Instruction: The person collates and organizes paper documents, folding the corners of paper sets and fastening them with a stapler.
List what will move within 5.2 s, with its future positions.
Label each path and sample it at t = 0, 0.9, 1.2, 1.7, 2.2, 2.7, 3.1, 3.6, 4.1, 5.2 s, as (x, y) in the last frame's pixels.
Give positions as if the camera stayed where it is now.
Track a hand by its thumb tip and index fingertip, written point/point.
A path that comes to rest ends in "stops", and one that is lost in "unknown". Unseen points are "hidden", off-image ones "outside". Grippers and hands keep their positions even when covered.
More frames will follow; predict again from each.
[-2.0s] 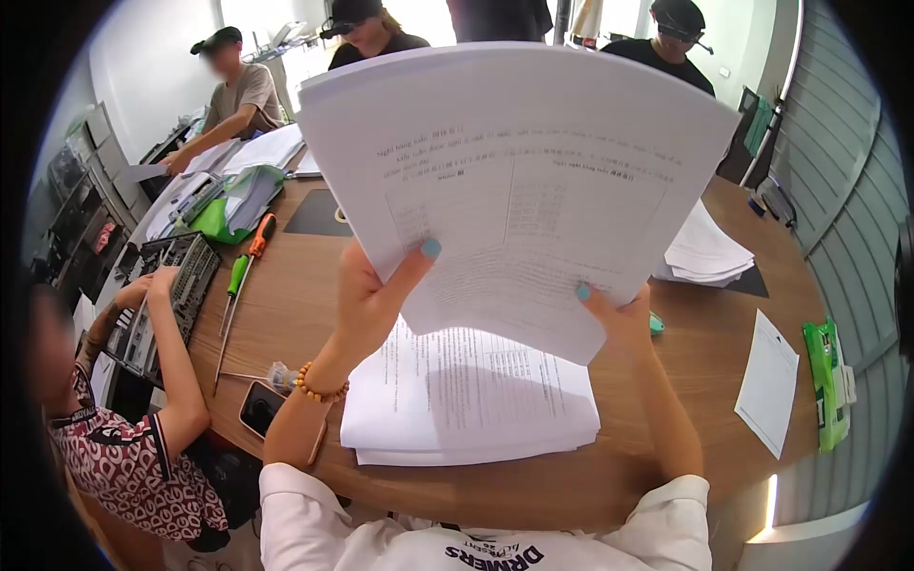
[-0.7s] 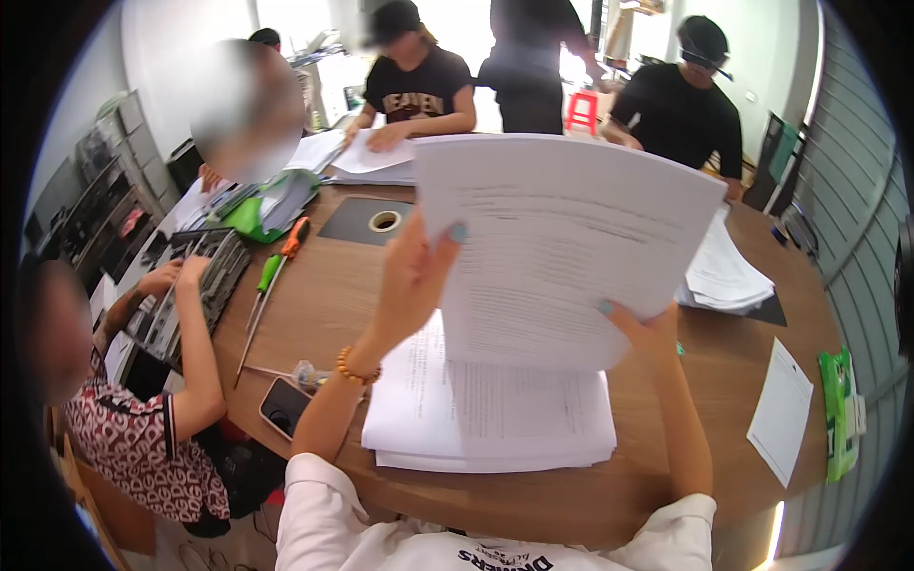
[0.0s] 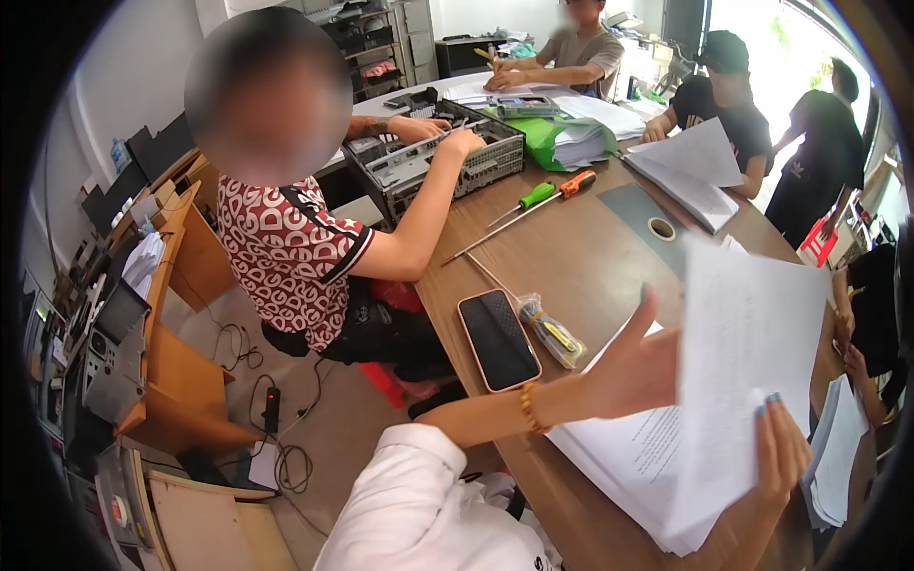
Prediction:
sheaf of printed white pages: (743, 378) (657, 392) (660, 393) (656, 406) (676, 404) (664, 397) (662, 389) (653, 392) (667, 397) (678, 427)
left hand: (660, 310)/(719, 306) (609, 379)/(633, 379) (605, 376)/(632, 378) (612, 416)/(626, 396) (611, 413)/(624, 395) (609, 387)/(626, 386) (605, 379)/(626, 382) (615, 412)/(624, 396) (612, 419)/(622, 401) (626, 439)/(635, 421)
right hand: (768, 424)/(770, 411) (605, 457)/(626, 419) (625, 452)/(631, 425) (693, 430)/(690, 434) (846, 420)/(843, 426) (625, 458)/(638, 428) (608, 440)/(647, 400) (707, 416)/(713, 397) (660, 454)/(668, 454) (702, 464)/(712, 470)

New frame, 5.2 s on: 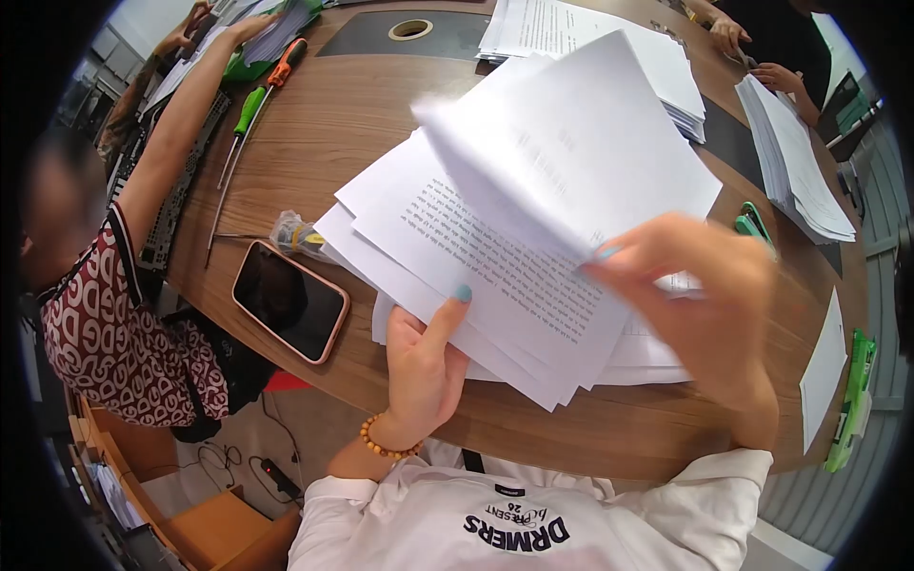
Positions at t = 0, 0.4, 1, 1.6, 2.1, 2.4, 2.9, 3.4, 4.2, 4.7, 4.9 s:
sheaf of printed white pages: (517, 228) (514, 219) (485, 234) outside (625, 15) (618, 17) (633, 41) (641, 26) (627, 8) (627, 11) (619, 14)
left hand: (458, 295)/(459, 262) (457, 300)/(458, 263) (422, 241)/(428, 198) outside (549, 48)/(551, 37) (508, 43)/(512, 28) (504, 34)/(504, 9) (535, 55)/(525, 17) (506, 62)/(498, 23) (514, 75)/(514, 50) (508, 81)/(513, 64)
right hand: (604, 261)/(630, 262) (524, 274)/(557, 277) (590, 312)/(577, 250) (818, 87)/(816, 62) (692, 117)/(691, 105) (688, 139)/(684, 119) (705, 125)/(701, 102) (690, 115)/(683, 101) (685, 122)/(683, 101) (667, 132)/(666, 111) (661, 140)/(660, 119)

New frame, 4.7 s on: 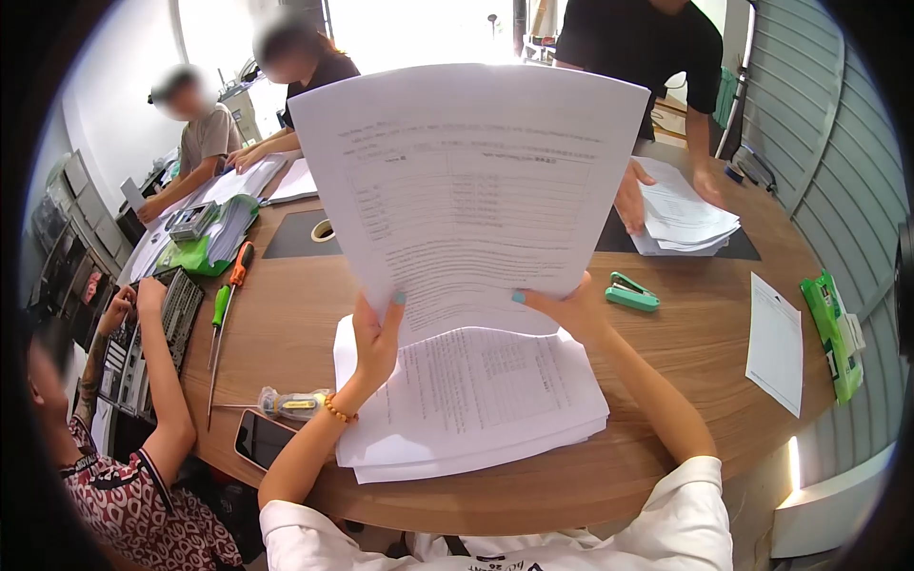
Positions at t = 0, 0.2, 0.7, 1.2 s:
sheaf of printed white pages: (468, 203) (465, 204) (469, 216) (485, 365)
left hand: (397, 298)/(393, 272) (395, 300)/(396, 279) (388, 294)/(395, 280) (382, 366)/(399, 352)
right hand: (520, 294)/(518, 272) (518, 300)/(516, 279) (515, 319)/(514, 298) (579, 298)/(567, 297)

